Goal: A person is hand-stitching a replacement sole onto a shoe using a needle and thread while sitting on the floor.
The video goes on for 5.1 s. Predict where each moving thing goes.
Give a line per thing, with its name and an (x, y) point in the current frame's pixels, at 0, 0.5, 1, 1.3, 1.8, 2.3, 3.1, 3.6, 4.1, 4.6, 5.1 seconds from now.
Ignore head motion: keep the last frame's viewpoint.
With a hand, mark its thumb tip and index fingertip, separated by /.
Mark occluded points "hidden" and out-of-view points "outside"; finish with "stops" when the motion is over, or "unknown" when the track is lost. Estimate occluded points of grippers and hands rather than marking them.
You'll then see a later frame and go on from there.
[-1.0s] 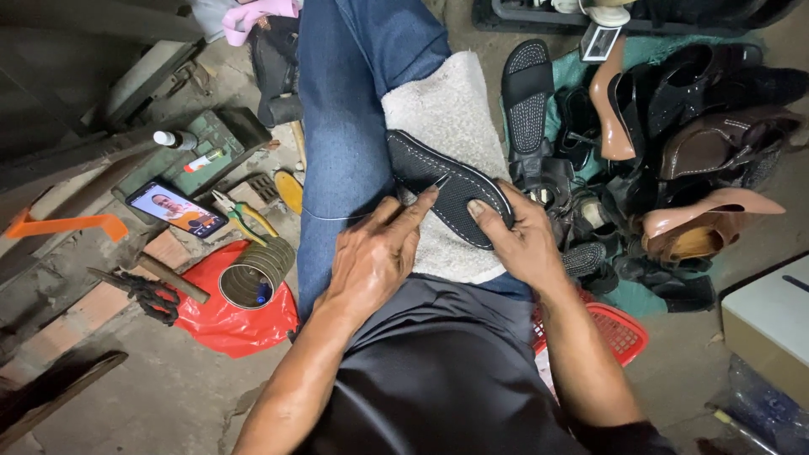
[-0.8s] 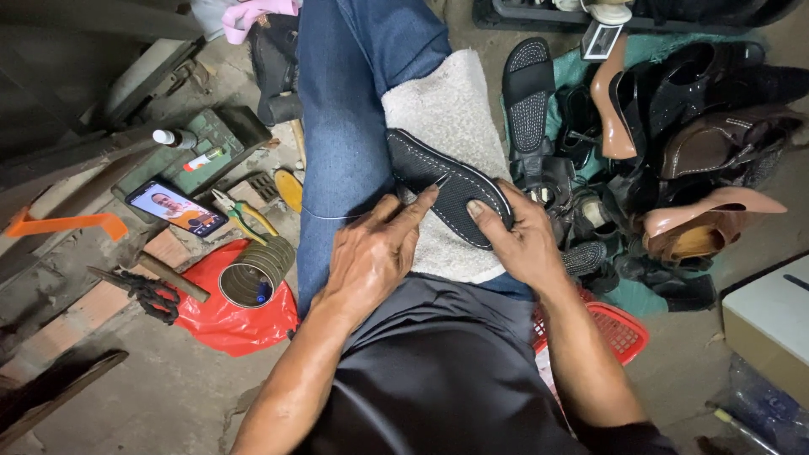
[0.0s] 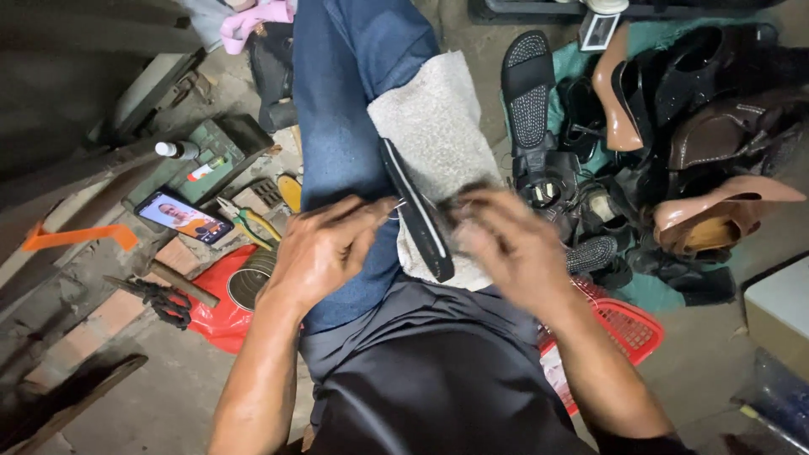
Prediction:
black sandal with white stitching: (417, 210) (408, 210) (380, 217) (363, 218) (358, 222) (363, 223) (397, 183) (411, 179) (405, 177) (375, 189) (366, 179)
stitching awl: (389, 209) (390, 216) (369, 212) (355, 215) (355, 217) (257, 247) (366, 191) (372, 199) (340, 227) (281, 201) hidden
white thread: (414, 213) (468, 209) (445, 202) (430, 198) (412, 193) (315, 224) (381, 190) (385, 189) (369, 193) (326, 187) (366, 178)
left hand: (373, 221)/(400, 210) (384, 220)/(390, 227) (364, 221)/(368, 216) (352, 222)/(352, 214) (352, 226)/(352, 216) (279, 254)/(247, 264) (368, 211)/(368, 192) (381, 197)/(368, 219) (337, 243)/(344, 238) (279, 224)/(262, 204) (342, 210)/(355, 194)
right hand: (463, 230)/(463, 210) (407, 255)/(426, 220) (420, 224)/(422, 213) (429, 234)/(420, 232) (402, 225)/(398, 200) (412, 229)/(420, 222) (388, 227)/(404, 175) (414, 210)/(444, 216) (404, 211)/(439, 215) (472, 161)/(482, 126) (399, 185)/(396, 178)

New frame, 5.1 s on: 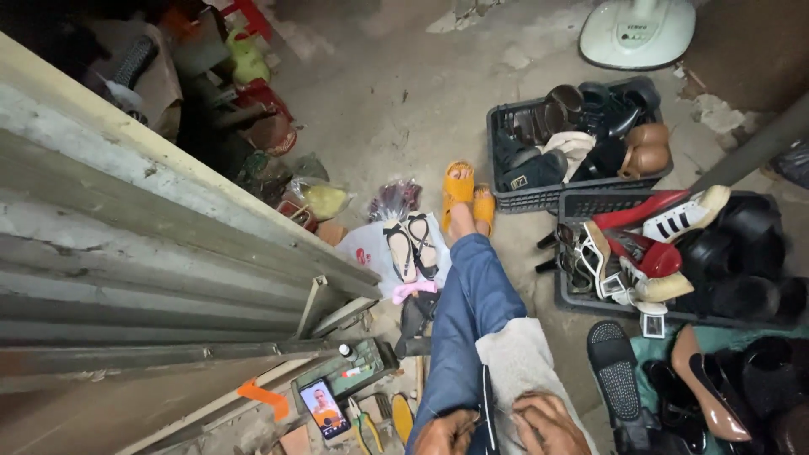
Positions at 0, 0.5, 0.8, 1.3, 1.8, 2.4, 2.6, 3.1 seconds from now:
black sandal with white stitching: (488, 409) (496, 412) (501, 417) (510, 416) (509, 392) (541, 407) stops
stitching awl: hidden hidden hidden hidden (362, 389) (528, 415) (537, 411) (540, 406)
white thread: (487, 410) (516, 413) (495, 404) (465, 391) (439, 380) (488, 404) stops
left hand: (461, 433)/(475, 422) (471, 435)/(483, 421) (477, 438)/(489, 423) (482, 438)/(493, 422) (357, 414)/(358, 391) (502, 440)/(521, 420) (515, 435)/(535, 420) (517, 426)/(540, 414)
right hand: (516, 424)/(514, 416) (533, 438)/(513, 410) outside/(522, 440) (512, 449)/(519, 436) (519, 418)/(527, 409) (556, 435)/(561, 424) stops

